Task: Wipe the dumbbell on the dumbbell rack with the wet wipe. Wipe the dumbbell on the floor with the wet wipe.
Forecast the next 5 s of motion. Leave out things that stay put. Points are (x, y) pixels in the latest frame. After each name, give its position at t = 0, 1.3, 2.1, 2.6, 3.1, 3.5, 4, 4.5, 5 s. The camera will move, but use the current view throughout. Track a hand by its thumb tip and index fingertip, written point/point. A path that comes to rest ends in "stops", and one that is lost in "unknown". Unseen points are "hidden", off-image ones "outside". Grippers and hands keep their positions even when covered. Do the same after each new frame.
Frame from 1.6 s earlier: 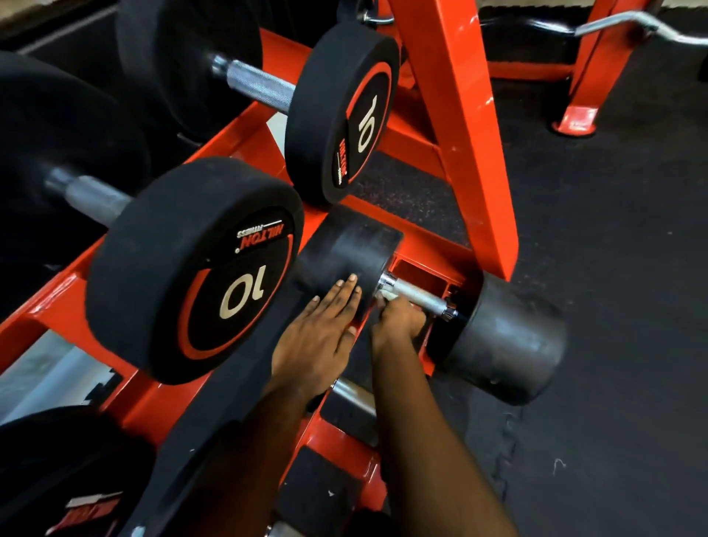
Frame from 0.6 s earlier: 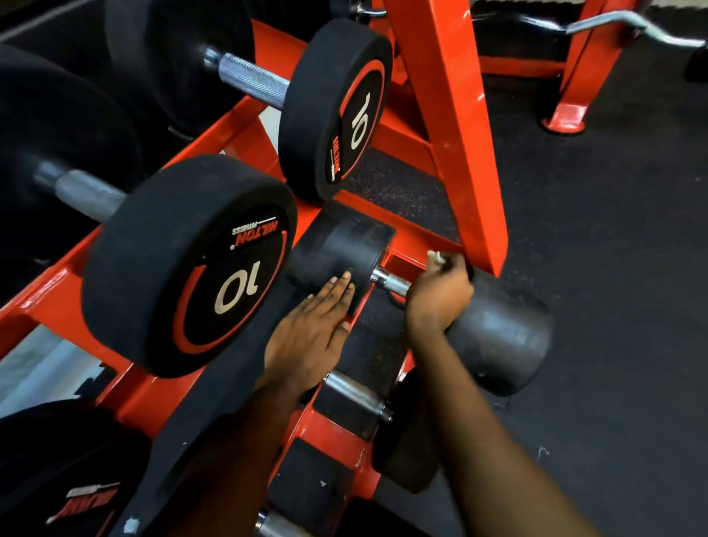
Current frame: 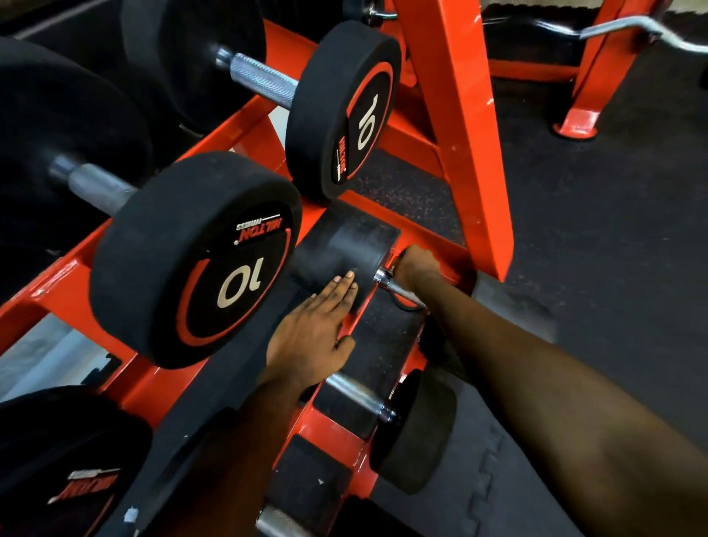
white wet wipe: hidden (416, 390) (629, 407) hidden hidden hidden hidden hidden hidden
left hand: (350, 332)/(354, 283) (375, 388)/(376, 349) (616, 396)/(614, 342) unknown
right hand: (399, 272)/(404, 267) (446, 381)/(431, 381) (661, 421)/(676, 418) unknown

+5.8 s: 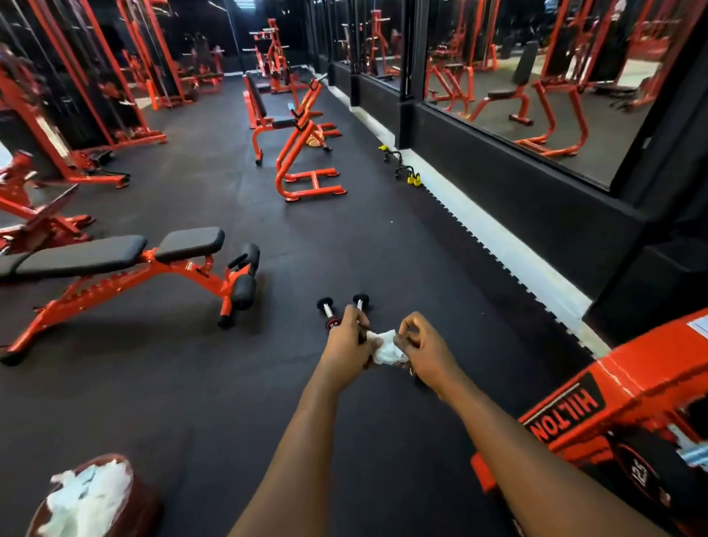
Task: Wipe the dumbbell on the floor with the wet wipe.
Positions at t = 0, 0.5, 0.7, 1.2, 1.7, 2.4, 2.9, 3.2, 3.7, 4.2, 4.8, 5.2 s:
white wet wipe: (388, 349) (406, 275) (422, 281) (429, 347) (422, 365) (429, 360) (432, 365) (434, 368) (433, 367) (431, 365) (424, 353) (403, 344)
left hand: (369, 343)/(364, 332) (393, 268)/(393, 263) (400, 270)/(400, 273) (419, 358)/(410, 348) (419, 374)/(410, 356) (420, 373)/(411, 360) (421, 377)/(413, 364) (427, 384)/(413, 362) (428, 390)/(419, 376) (422, 375)/(414, 365) (407, 356)/(403, 352) (403, 353)/(395, 346)
right hand: (397, 339)/(404, 339) (400, 287)/(407, 278) (423, 284)/(425, 282) (435, 347)/(428, 343) (429, 368)/(422, 363) (437, 369)/(429, 361) (425, 373)/(419, 367) (441, 373)/(436, 369) (430, 382)/(424, 378) (439, 376)/(430, 365) (430, 356)/(424, 349) (410, 348)/(403, 344)

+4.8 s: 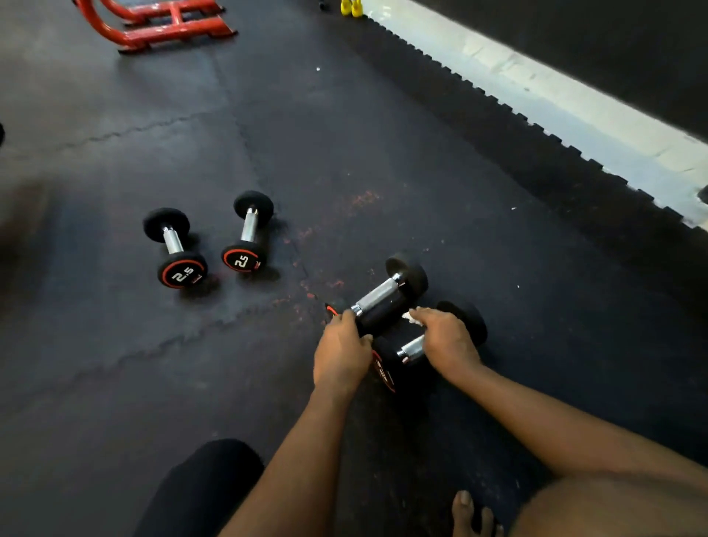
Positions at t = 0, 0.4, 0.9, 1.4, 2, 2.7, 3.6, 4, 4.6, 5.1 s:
white wet wipe: (412, 318) (355, 299) (376, 280) (405, 296) (396, 294) (377, 287) (359, 285) (285, 225) (238, 236) (242, 217)
left hand: (368, 337)/(357, 324) (357, 323)/(336, 305) (357, 320)/(330, 291) (353, 317)/(329, 292) (355, 318)/(335, 298) (355, 319)/(334, 298) (353, 311)/(321, 284) (223, 250)/(195, 251) (261, 252)/(225, 250) (263, 252)/(224, 246)
right hand: (431, 326)/(410, 307) (375, 308)/(356, 297) (384, 289)/(368, 276) (406, 297)/(400, 300) (396, 296)/(389, 293) (383, 289)/(382, 293) (369, 290)/(354, 283) (306, 227)/(285, 225) (255, 236)/(239, 238) (259, 227)/(237, 230)

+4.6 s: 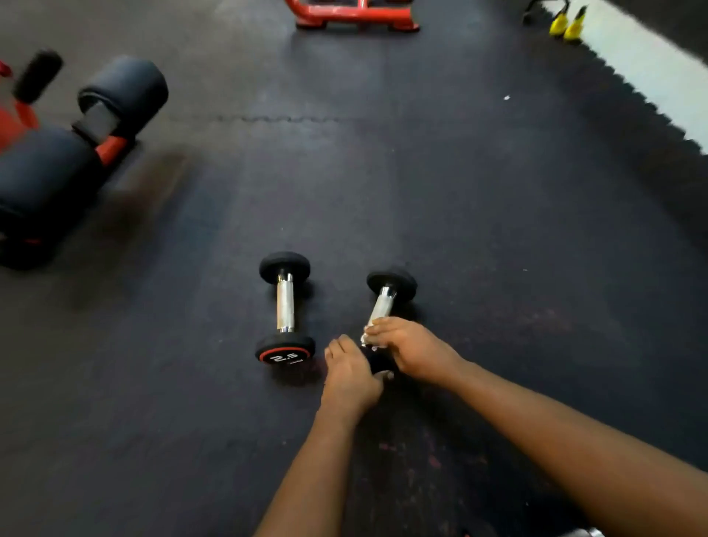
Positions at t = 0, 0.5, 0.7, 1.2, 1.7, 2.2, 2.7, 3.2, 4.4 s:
white wet wipe: (368, 335) (379, 301) (374, 303) (372, 305) (371, 307) (385, 344) (385, 344) (389, 300) (274, 297)
left hand: (390, 370)/(343, 340) (392, 372)/(344, 337) (395, 371)/(347, 338) (394, 372)/(350, 339) (393, 371)/(344, 337) (383, 370)/(344, 335) (383, 372)/(345, 338) (381, 372)/(345, 337) (305, 343)/(261, 352)
right hand: (391, 348)/(368, 337) (396, 324)/(367, 316) (395, 312)/(366, 299) (377, 343)/(351, 333) (395, 325)/(366, 306) (386, 343)/(377, 334) (384, 354)/(369, 352) (393, 310)/(391, 291) (297, 302)/(273, 301)

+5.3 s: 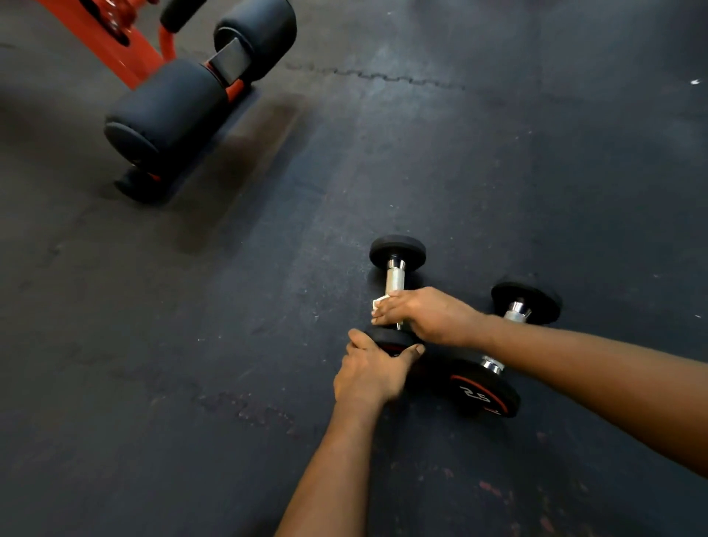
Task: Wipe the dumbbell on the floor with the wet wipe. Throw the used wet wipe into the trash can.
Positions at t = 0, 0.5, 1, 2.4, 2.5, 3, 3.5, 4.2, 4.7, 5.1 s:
white wet wipe: (379, 303) (428, 301) (410, 299) (381, 275) (379, 291) (437, 294) hidden hidden hidden hidden
left hand: (421, 342)/(355, 332) (420, 343)/(355, 334) (419, 344)/(355, 335) (418, 345)/(354, 334) (417, 344)/(354, 335) (400, 343)/(351, 330) unknown
right hand: (413, 320)/(376, 323) (431, 297)/(422, 289) (407, 298)/(402, 300) (404, 280)/(379, 282) (404, 307)/(383, 310) (459, 289)/(432, 284) unknown

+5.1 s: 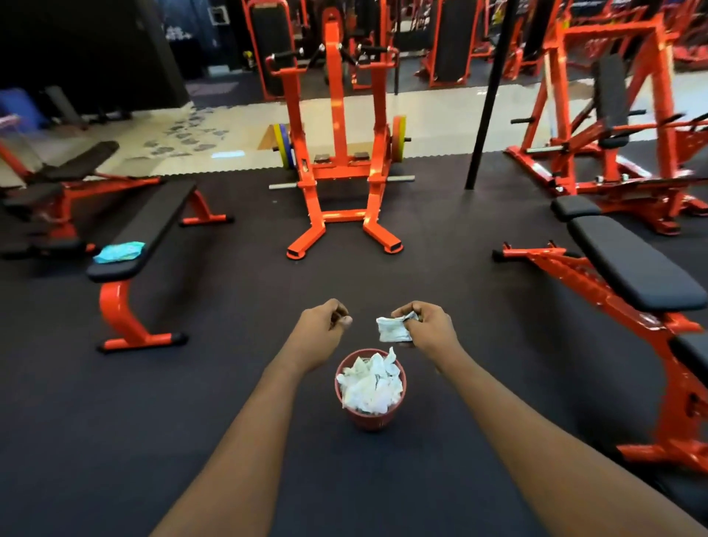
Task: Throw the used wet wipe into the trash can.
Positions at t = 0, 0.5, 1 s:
white wet wipe: (395, 328) (375, 331) (373, 364)
left hand: (346, 318)/(346, 320) (340, 328)/(340, 329) (349, 369)/(348, 370)
right hand: (411, 322)/(397, 319) (384, 331)/(375, 327) (374, 368)/(375, 362)

